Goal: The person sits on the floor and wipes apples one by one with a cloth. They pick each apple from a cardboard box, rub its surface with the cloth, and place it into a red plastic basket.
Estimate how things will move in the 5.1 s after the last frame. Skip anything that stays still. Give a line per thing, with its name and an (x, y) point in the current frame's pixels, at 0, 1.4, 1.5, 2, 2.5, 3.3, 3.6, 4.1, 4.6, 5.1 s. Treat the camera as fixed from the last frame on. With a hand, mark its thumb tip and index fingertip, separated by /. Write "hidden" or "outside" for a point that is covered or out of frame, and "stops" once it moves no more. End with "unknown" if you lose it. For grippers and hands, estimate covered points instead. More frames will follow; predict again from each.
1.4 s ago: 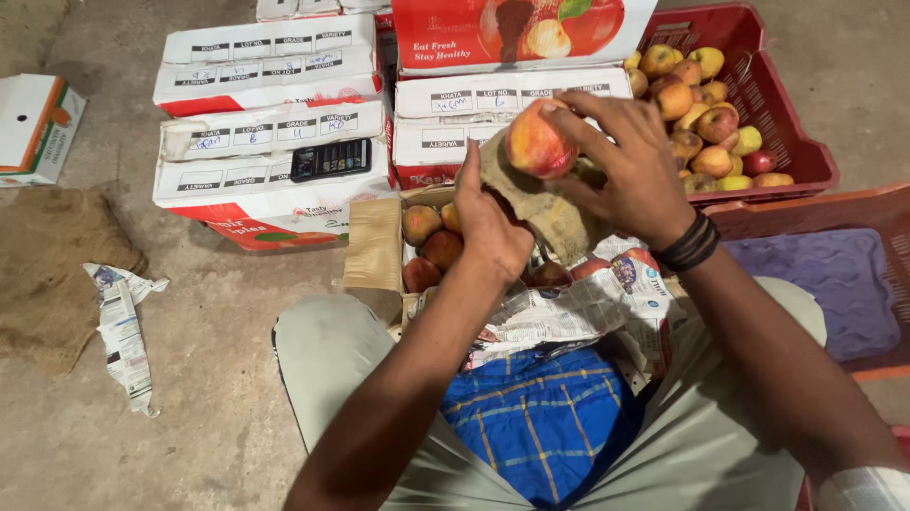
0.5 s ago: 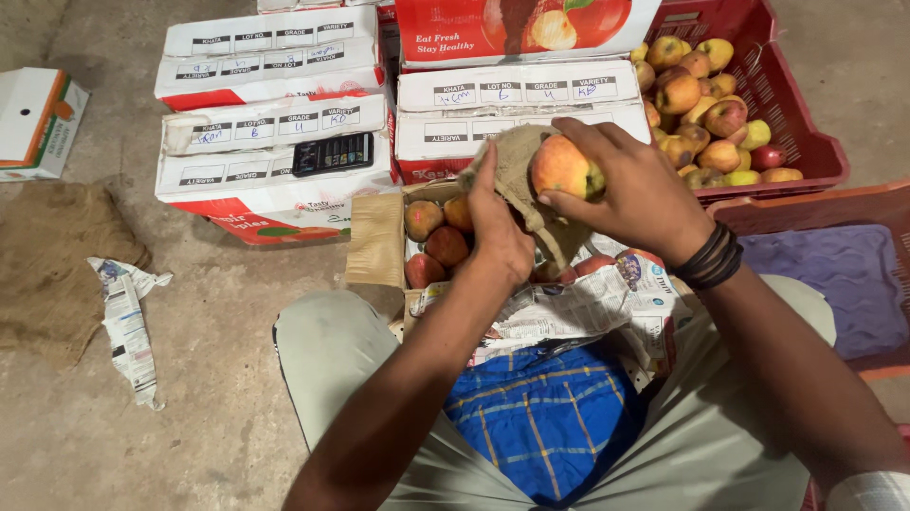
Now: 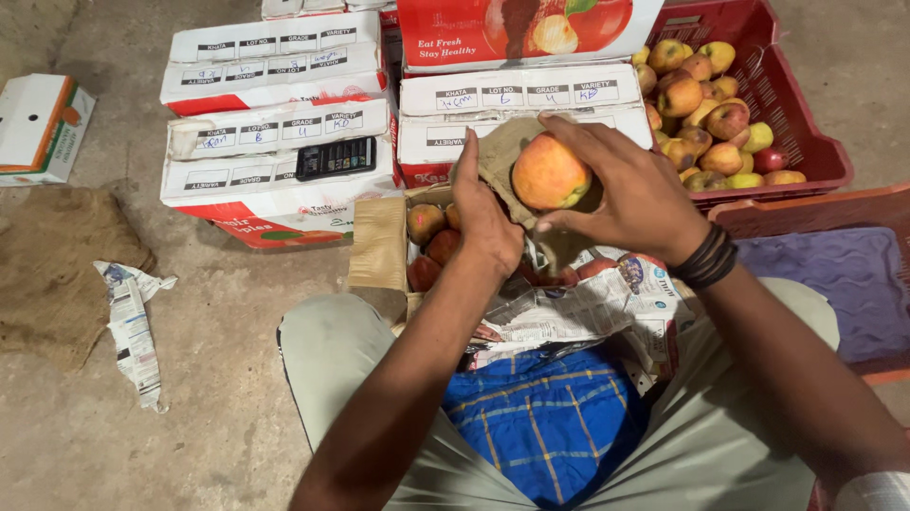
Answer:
tan burlap wiping cloth: (519, 192) (539, 213) (539, 220) (536, 213) (551, 229) (548, 224) (547, 223) (541, 219) (546, 226) (544, 227)
left hand: (465, 133)/(513, 128) (469, 126)/(515, 118) (473, 126)/(522, 122) (488, 127)/(531, 132) (492, 129)/(539, 139) (486, 135)/(533, 134) (485, 132)/(527, 138) (480, 134)/(529, 131) (483, 136)/(530, 139) (481, 134)/(523, 136)
right hand: (540, 227)/(547, 119) (553, 210)/(547, 121) (554, 214)/(548, 128) (544, 223)/(548, 123) (551, 225)/(547, 138) (553, 212)/(552, 120) (554, 213)/(542, 135) (548, 211)/(541, 133) (546, 210)/(547, 126) (546, 213)/(547, 113)

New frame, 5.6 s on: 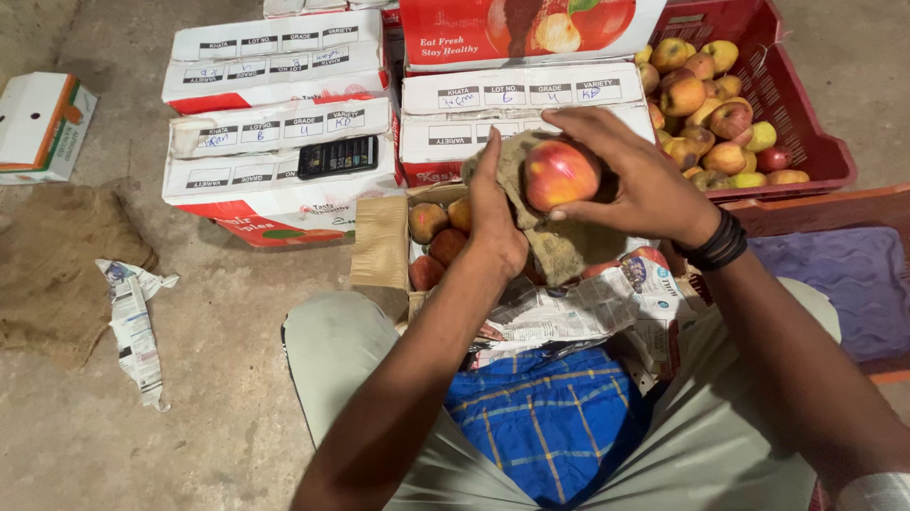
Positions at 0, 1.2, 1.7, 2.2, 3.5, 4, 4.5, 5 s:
tan burlap wiping cloth: (547, 230) (533, 227) (532, 232) (511, 156) (489, 159) (515, 192) (527, 201) (517, 198)
red and yellow apple: (560, 176) (554, 182) (552, 194) hidden hidden hidden hidden hidden
blemished reddish apple: hidden hidden hidden (598, 204) (582, 212) (596, 186) (603, 186) (575, 204)
left hand: (489, 131)/(532, 132) (480, 138)/(528, 145) (485, 139)/(534, 145) (421, 118)/(477, 106) (412, 126)/(461, 116) (455, 149)/(496, 149) (477, 156)/(519, 159) (479, 148)/(521, 149)
right hand: (551, 218)/(547, 118) (549, 230)/(544, 137) (545, 234)/(534, 150) unknown

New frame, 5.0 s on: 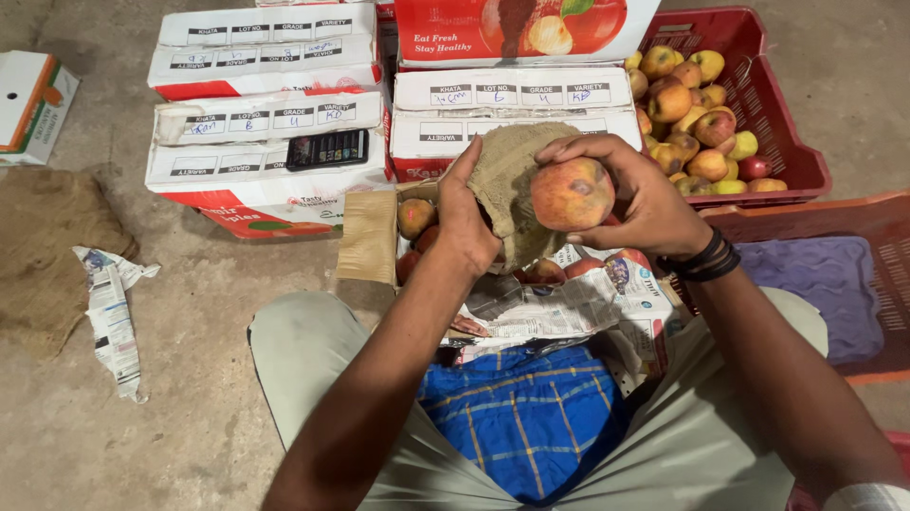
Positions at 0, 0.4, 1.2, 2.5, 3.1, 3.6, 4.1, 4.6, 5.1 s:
tan burlap wiping cloth: (509, 192) (512, 207) (526, 217) (512, 195) (524, 224) (515, 222) (498, 156) (524, 218) (511, 219)
blemished reddish apple: (572, 194) (549, 178) (541, 168) (546, 195) (537, 183) (538, 189) (523, 190) (539, 180) (526, 188)
left hand: (473, 139)/(515, 143) (482, 146)/(521, 150) (518, 156)/(530, 174) (489, 153)/(530, 169) (489, 149)/(521, 159) (488, 149)/(523, 162) (469, 151)/(508, 164) (488, 154)/(525, 162) (477, 153)/(511, 166)
right hand: (567, 243)/(558, 158) (543, 218)/(563, 136) (546, 207)/(549, 135) (553, 223)/(545, 155) (538, 217)/(537, 138) (540, 220)/(538, 142) (528, 226)/(536, 145) (543, 217)/(536, 141) (530, 214)/(536, 144)

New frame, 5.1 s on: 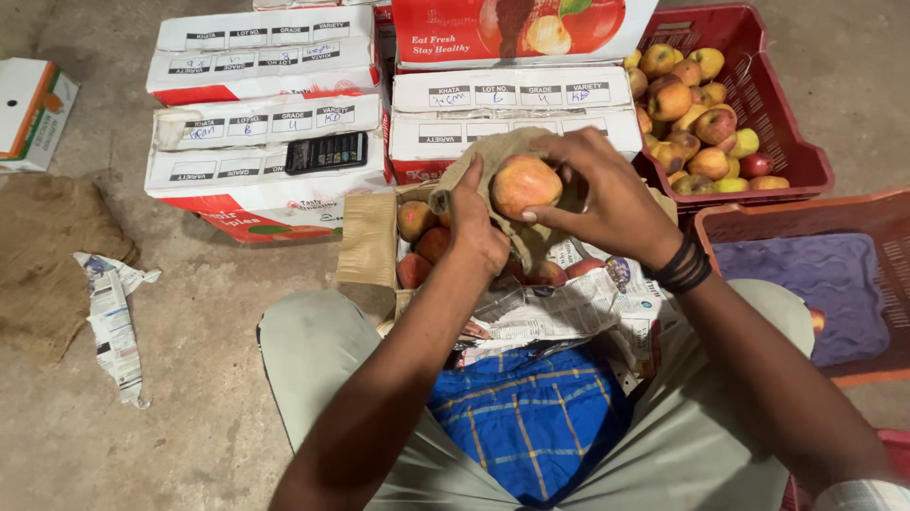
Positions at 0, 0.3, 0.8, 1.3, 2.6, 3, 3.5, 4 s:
tan burlap wiping cloth: (512, 220) (536, 214) (527, 214) (538, 219) (533, 201) (533, 154) (543, 233) (546, 235)
blemished reddish apple: (526, 187) (541, 155) (538, 169) (557, 164) (570, 155) (536, 195) (542, 184) (554, 180)
left hand: (478, 154)/(512, 167) (495, 158)/(527, 164) (492, 150)/(532, 154) (500, 150)/(535, 155) (497, 155)/(532, 166) (486, 155)/(521, 167) (499, 156)/(537, 161) (504, 156)/(539, 167)
right hand: (531, 214)/(536, 145) (537, 197)/(551, 125) (544, 203)/(538, 136) (533, 206)/(569, 121) (549, 189)/(570, 117) (529, 231)/(536, 151) (537, 222)/(539, 138) (547, 218)/(548, 137)

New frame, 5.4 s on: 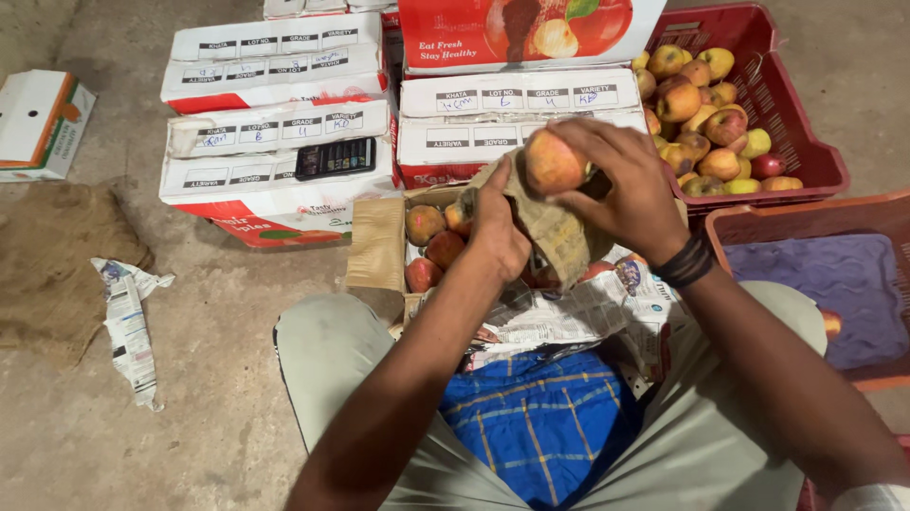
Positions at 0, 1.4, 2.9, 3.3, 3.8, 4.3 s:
tan burlap wiping cloth: (552, 227) (532, 247) (530, 238) (529, 247) (534, 245) (537, 226)
blemished reddish apple: (555, 160) (543, 195) (551, 202) (541, 210) (536, 193) (553, 164)
left hand: (501, 157)/(540, 164) (499, 162)/(537, 175) (498, 174)/(532, 187) (490, 174)/(522, 185) (492, 165)/(530, 171) (497, 161)/(532, 167)
right hand: (546, 208)/(548, 131) (534, 235)/(541, 150) (536, 210)/(545, 161) (525, 237)/(531, 176) (535, 229)/(535, 149) (534, 203)/(553, 129)

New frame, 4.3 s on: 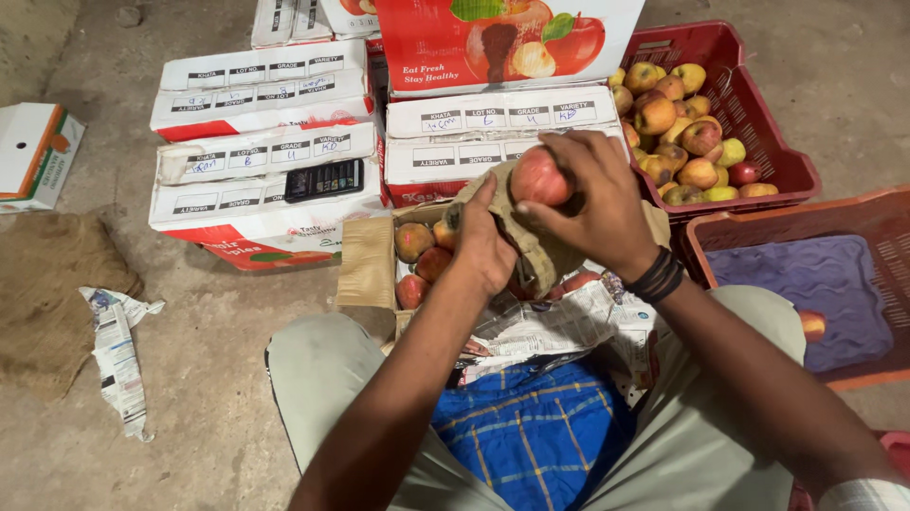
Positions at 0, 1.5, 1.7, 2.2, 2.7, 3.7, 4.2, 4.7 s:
tan burlap wiping cloth: (529, 238) (516, 243) (533, 234) (526, 218) (536, 184) (505, 170) (510, 186) (503, 201)
blemished reddish apple: (540, 179) (521, 205) (535, 181) (566, 173) hidden hidden hidden hidden
left hand: (488, 176)/(523, 181) (475, 169)/(519, 183) (479, 167)/(522, 170) (487, 173)/(523, 176) (464, 156)/(499, 148) (431, 145)/(468, 132) (460, 144)/(480, 144) (446, 156)/(485, 162)
right hand: (523, 216)/(539, 145) (532, 237)/(522, 165) (531, 217)/(539, 145) (560, 200)/(578, 132) (824, 380)/(848, 379) unknown

